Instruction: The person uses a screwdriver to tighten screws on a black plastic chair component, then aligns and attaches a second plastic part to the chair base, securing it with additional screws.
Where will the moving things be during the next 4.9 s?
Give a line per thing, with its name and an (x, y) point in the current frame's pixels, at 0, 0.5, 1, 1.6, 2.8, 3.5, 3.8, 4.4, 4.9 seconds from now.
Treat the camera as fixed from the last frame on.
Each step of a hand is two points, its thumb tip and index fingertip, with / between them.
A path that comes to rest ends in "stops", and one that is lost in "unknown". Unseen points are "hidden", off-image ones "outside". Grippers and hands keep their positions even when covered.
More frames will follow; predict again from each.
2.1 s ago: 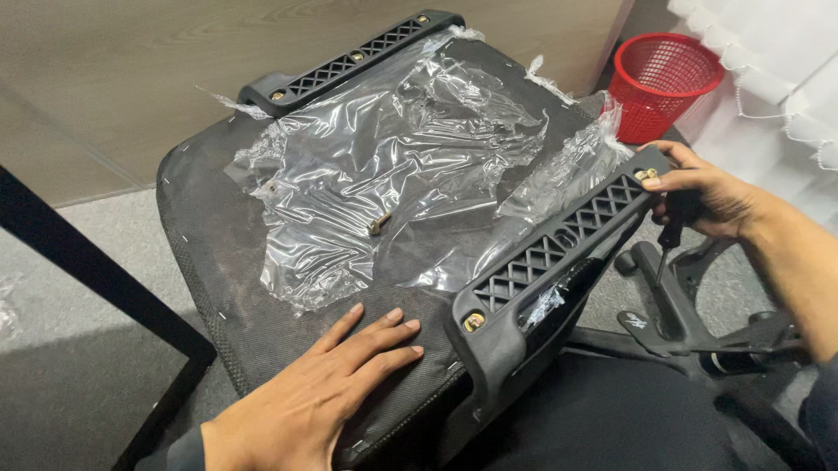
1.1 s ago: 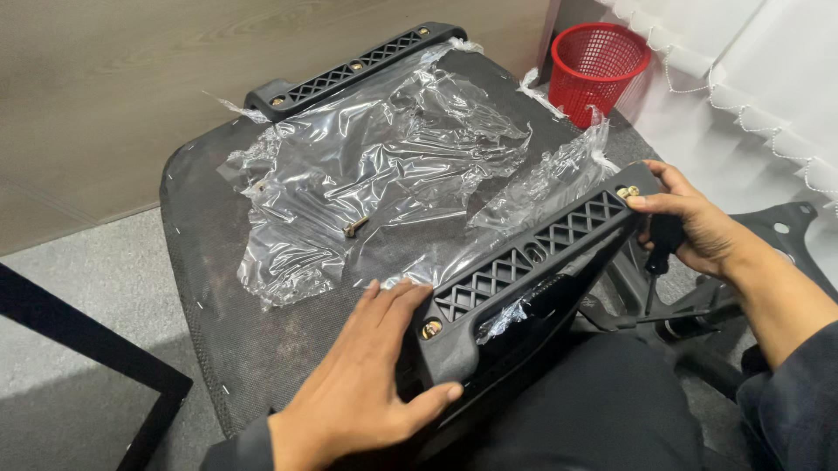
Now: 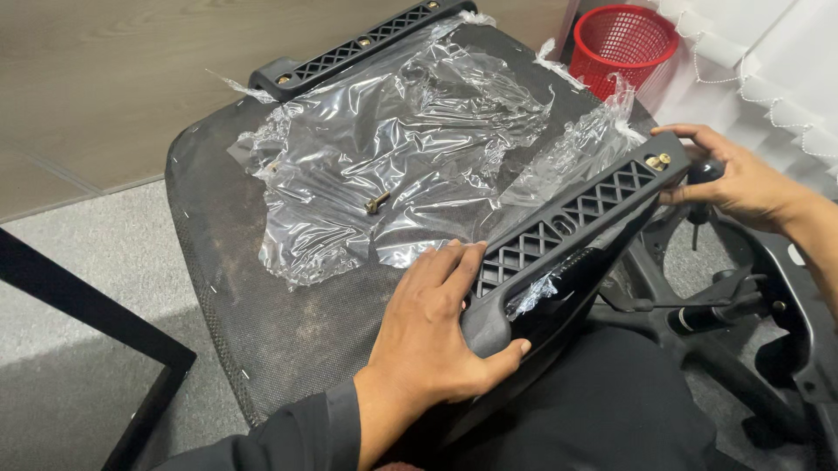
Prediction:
black chair seat with torn plastic wrap: (393, 212) (396, 207) (396, 198) (397, 198) (390, 201) (417, 190) (422, 196) (413, 201) (410, 205)
black plastic lattice armrest: (560, 230) (567, 223) (565, 219) (566, 210) (554, 260) (537, 284) (531, 285) (545, 287) (557, 280)
black-handled screwdriver: (699, 207) (690, 202) (687, 200) (698, 182) (719, 236) (719, 261) (709, 263) (739, 300) (749, 290)
left hand: (516, 348)/(474, 245) (538, 341)/(479, 236) (523, 322)/(478, 227) (536, 314)/(479, 221) (491, 361)/(471, 259) (449, 374)/(465, 272) (452, 372)/(462, 272) (536, 343)/(529, 332) (539, 328)/(520, 321)
right hand: (668, 200)/(657, 136) (679, 171)/(659, 121) (670, 174)/(655, 115) (673, 156)/(651, 109) (677, 222)/(666, 173) (670, 276)/(676, 220) (662, 275)/(666, 222) (696, 276)/(697, 222) (704, 262)/(704, 206)

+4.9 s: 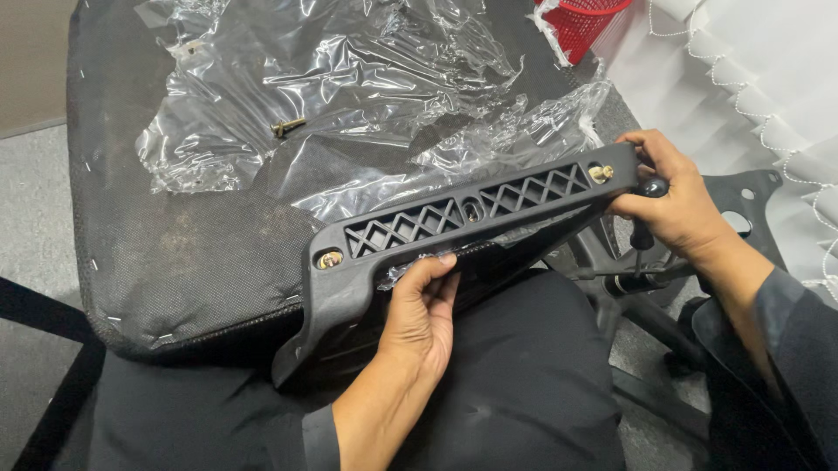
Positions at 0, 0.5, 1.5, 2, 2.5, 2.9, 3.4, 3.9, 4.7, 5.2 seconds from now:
black chair seat with torn plastic wrap: (321, 128) (323, 120) (324, 113) (318, 111) (321, 111) (329, 107) (333, 104) (326, 106) (306, 117) (309, 119)
black plastic lattice armrest: (471, 216) (472, 197) (477, 184) (474, 172) (475, 175) (482, 176) (481, 176) (478, 176) (453, 165) (461, 187)
black-handled screwdriver: (643, 229) (645, 212) (587, 165) (552, 136) (552, 142) (558, 147) (564, 145) (613, 188) (573, 245) hidden
left hand: (447, 260)/(432, 255) (455, 236)/(441, 227) (462, 227)/(446, 222) (458, 220)/(444, 216) (460, 219)/(449, 218) (487, 212)/(461, 191) (476, 214)/(449, 153) (476, 211)/(449, 153) (454, 212)/(431, 144) (466, 218)/(445, 162)
right hand: (609, 202)/(615, 148) (614, 182)/(613, 127) (525, 211)/(494, 120) (511, 200)/(505, 125) (510, 200)/(503, 130) (514, 206)/(510, 134) (519, 207)/(514, 133) (542, 136)/(522, 122) (571, 99)/(558, 100) (385, 106)/(371, 93)

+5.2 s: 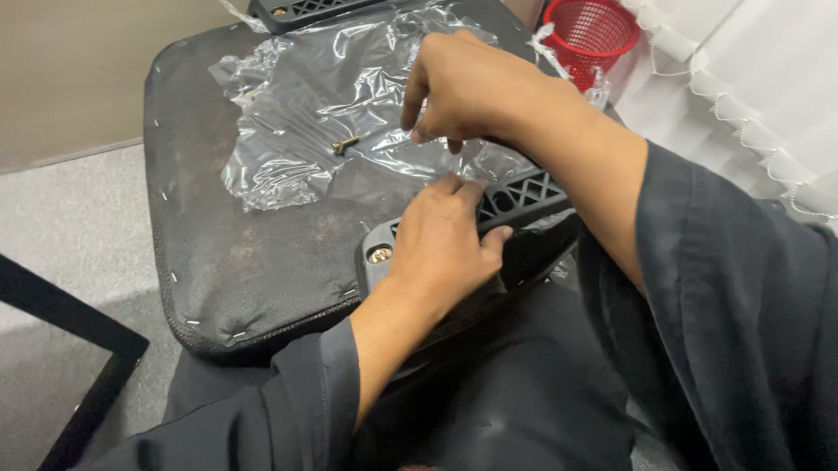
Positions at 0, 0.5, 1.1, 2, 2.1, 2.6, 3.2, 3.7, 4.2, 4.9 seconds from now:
black plastic lattice armrest: (500, 205) (499, 213) (506, 207) (496, 197) (492, 194) (484, 198) (478, 204) (480, 203) stops
black-handled screwdriver: hidden hidden (459, 94) (651, 197) (680, 213) (591, 255) (596, 245) (583, 246) (604, 239) (602, 224)
brass bolt: (346, 145) (350, 146) (422, 109) (554, 121) (571, 122) (489, 188) stops
left hand: (506, 233)/(483, 184) (509, 236)/(490, 185) (509, 236)/(485, 186) (499, 229)/(471, 175) stops
right hand: (428, 137)/(414, 126) (364, 149)/(348, 146) (432, 131)/(412, 118) unknown

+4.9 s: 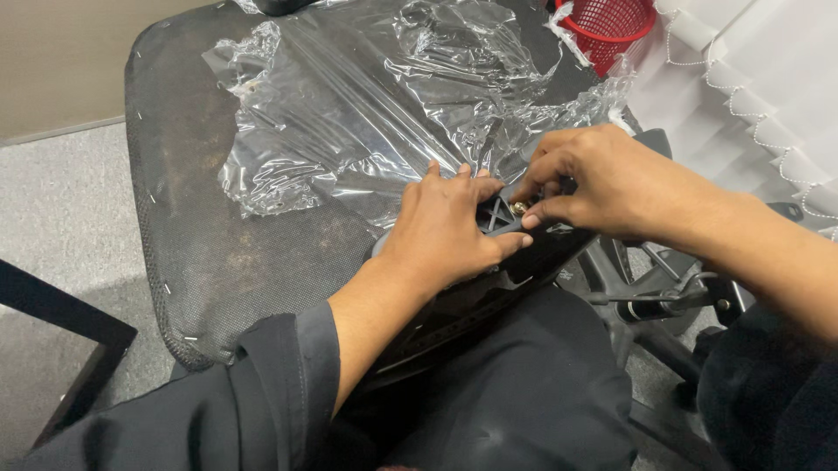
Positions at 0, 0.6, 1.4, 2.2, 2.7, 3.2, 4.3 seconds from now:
black-handled screwdriver: (636, 243) (625, 235) (617, 243) (606, 252) (591, 251) (593, 246) (592, 243)
brass bolt: (519, 208) (517, 207) (519, 205) (524, 183) (516, 181) (514, 181) (524, 172)
left hand: (524, 243)/(496, 185) (525, 243)/(502, 185) (523, 246)/(496, 186) (516, 209)/(488, 168) (507, 197)/(497, 190) (513, 194)/(501, 173) (500, 187)/(494, 178)
right hand: (524, 226)/(510, 193) (513, 230)/(525, 202) (514, 218)/(528, 207) (535, 181)/(528, 183) (531, 174)/(515, 170) (525, 181)/(518, 177) (543, 164)/(532, 163)

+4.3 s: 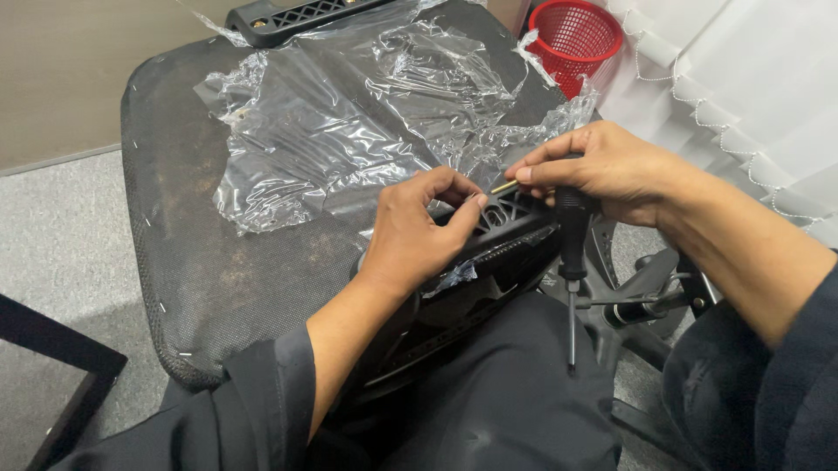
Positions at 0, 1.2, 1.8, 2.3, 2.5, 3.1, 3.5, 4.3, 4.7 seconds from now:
black-handled screwdriver: (572, 254) (560, 255) (587, 277) (566, 283) (565, 281) (578, 275) (577, 268) stops
brass bolt: (505, 186) hidden (503, 199) (492, 208) (488, 207) (497, 211) stops
left hand: (480, 201)/(475, 192) (477, 203)/(485, 184) (464, 196)/(464, 186) (489, 239)/(473, 181) (493, 248)/(475, 173) (496, 248)/(477, 185) (498, 249)/(479, 186) stops
right hand: (523, 178)/(514, 177) (492, 204)/(479, 166) (521, 186)/(521, 192) (489, 199)/(503, 207) (483, 203)/(505, 208) (489, 201)/(505, 209) (483, 205)/(507, 205) (490, 207)/(511, 210) (495, 227)/(505, 210)

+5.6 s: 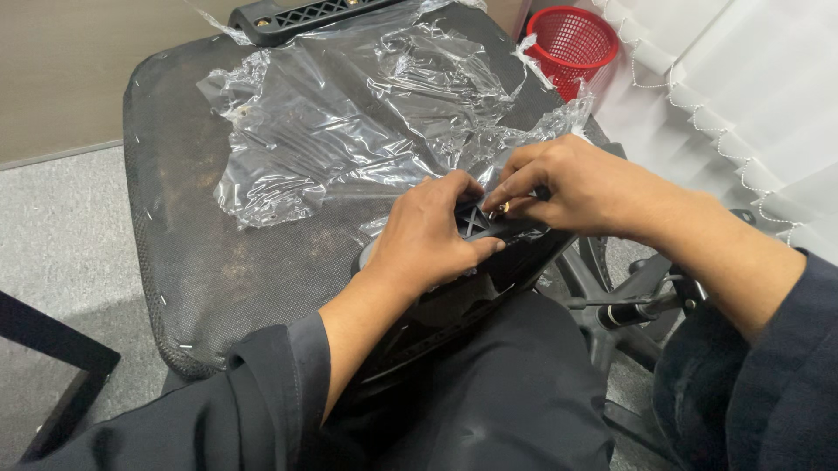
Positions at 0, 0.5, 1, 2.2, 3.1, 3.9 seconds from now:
black-handled screwdriver: (542, 194) (539, 192) (565, 244) (564, 248) stops
left hand: (499, 244)/(477, 194) (498, 244)/(475, 194) (498, 241)/(476, 194) (498, 247)/(476, 191) (497, 247)/(474, 192) (486, 218)/(483, 201)
right hand: (514, 218)/(485, 204) (507, 225)/(486, 204) (506, 234)/(490, 217) (512, 209)/(491, 202) (503, 221)/(488, 203) (497, 207)/(501, 200)

